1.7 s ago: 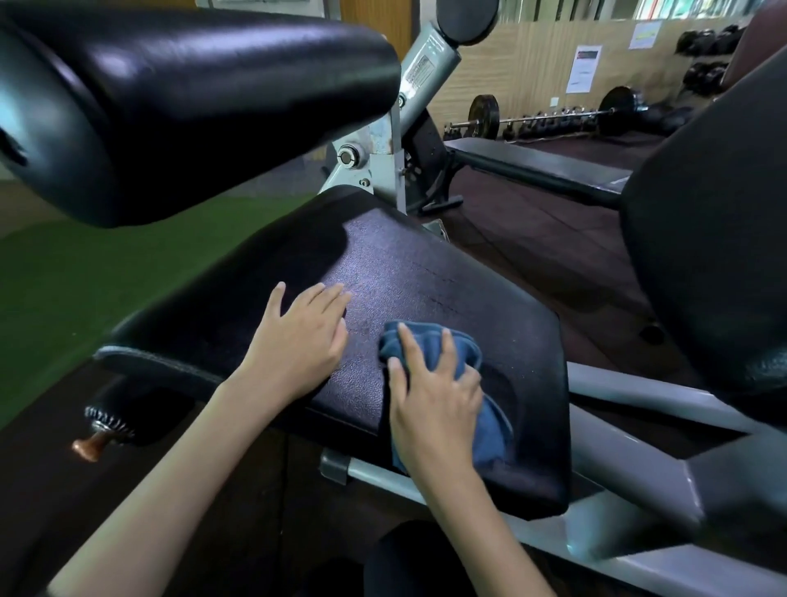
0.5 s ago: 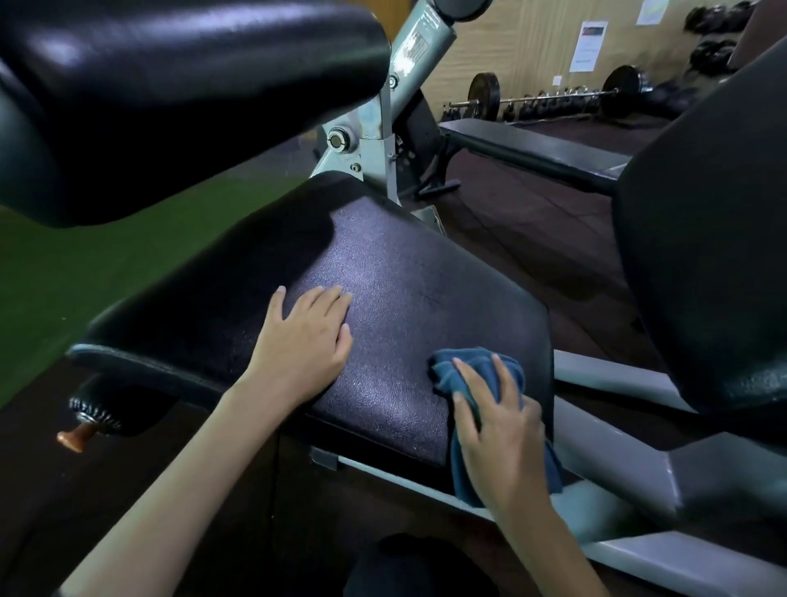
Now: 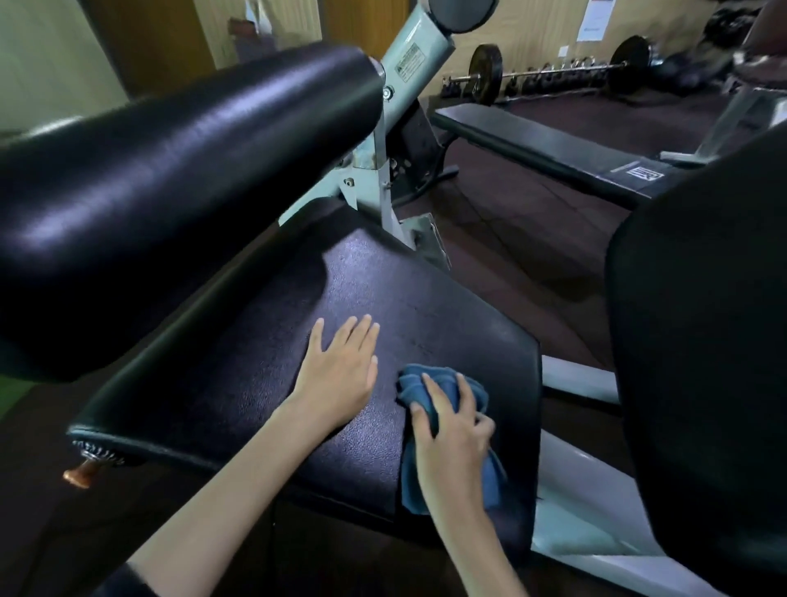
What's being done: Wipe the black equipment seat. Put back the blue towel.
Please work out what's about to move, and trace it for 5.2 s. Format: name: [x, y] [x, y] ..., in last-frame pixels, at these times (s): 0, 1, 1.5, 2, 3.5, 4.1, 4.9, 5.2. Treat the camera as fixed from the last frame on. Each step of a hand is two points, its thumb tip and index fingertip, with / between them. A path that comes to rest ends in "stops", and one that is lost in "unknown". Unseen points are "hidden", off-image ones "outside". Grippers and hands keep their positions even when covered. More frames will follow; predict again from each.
blue towel: [448, 433] [434, 358] [500, 348] [497, 367] [305, 474] hidden hidden hidden
left hand: [369, 363]/[363, 344] [361, 338]/[362, 319] [406, 307]/[401, 294] [405, 308]/[400, 293] [68, 337]/[148, 346] unknown
right hand: [416, 402]/[423, 372] [400, 340]/[418, 322] [486, 324]/[503, 313] [480, 344]/[499, 329] [236, 375]/[292, 301] unknown

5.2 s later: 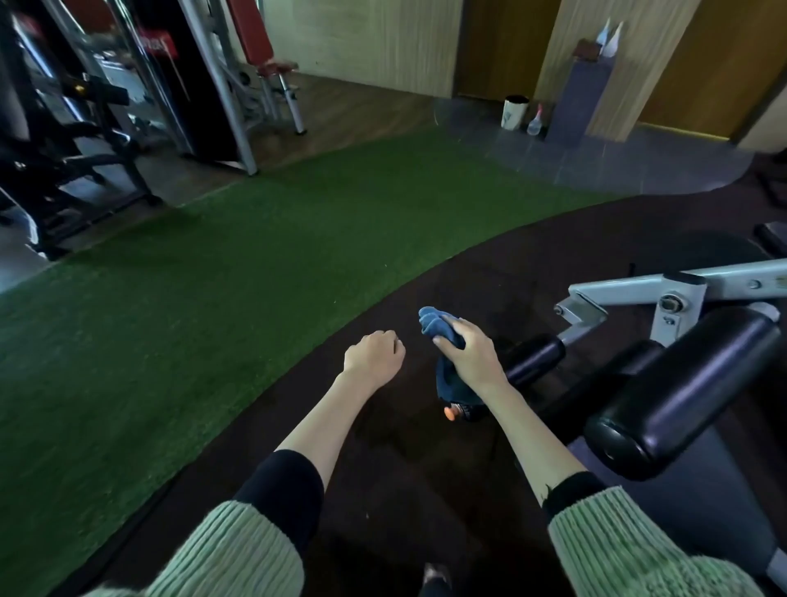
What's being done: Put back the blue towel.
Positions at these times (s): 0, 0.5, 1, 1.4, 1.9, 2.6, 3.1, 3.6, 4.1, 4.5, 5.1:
blue towel: [448, 356] [429, 258] [425, 201] [427, 166] [459, 126] [496, 88] [533, 76] [564, 61] [587, 48] [604, 39] [616, 32]
left hand: [396, 337]/[394, 344] [387, 242]/[384, 254] [399, 182]/[398, 193] [409, 151]/[407, 162] [440, 116]/[437, 126] [480, 80]/[477, 90] [519, 67]/[515, 77] [553, 53]/[549, 61] [576, 42]/[572, 49] [594, 33]/[590, 39] [605, 26]/[601, 32]
right hand: [437, 338]/[443, 320] [420, 243]/[429, 231] [419, 188]/[429, 181] [422, 154]/[434, 150] [456, 116]/[464, 114] [494, 79]/[501, 78] [531, 68]/[536, 67] [562, 55]/[566, 53] [585, 42]/[589, 41] [602, 33]/[605, 33] [615, 27]/[618, 27]

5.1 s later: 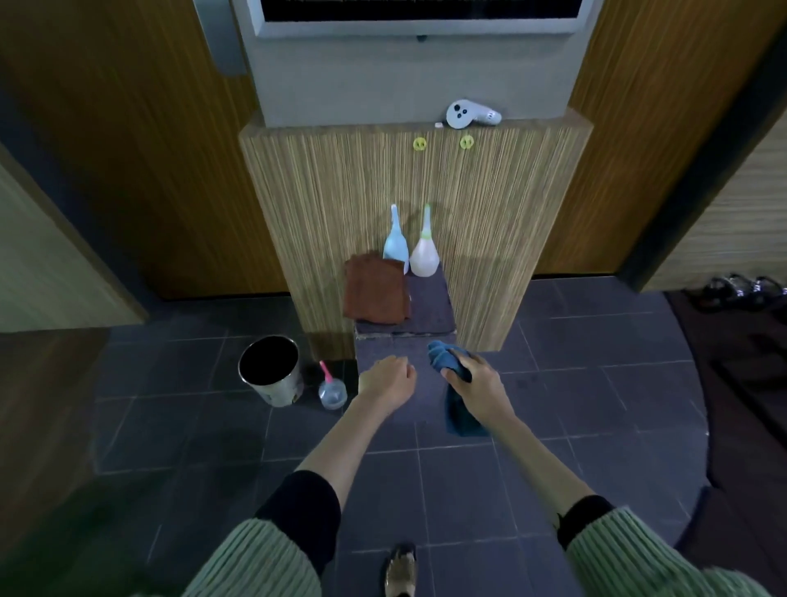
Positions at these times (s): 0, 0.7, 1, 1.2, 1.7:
blue towel: [456, 386] [437, 291] [430, 297] stops
left hand: [408, 364]/[401, 377] [405, 277]/[402, 285] [402, 283]/[398, 276] [400, 288]/[394, 275] [399, 296]/[393, 292]
right hand: [445, 370]/[451, 350] [429, 282]/[434, 277] [423, 288]/[428, 280] [421, 292]/[426, 282] [412, 300]/[421, 284]

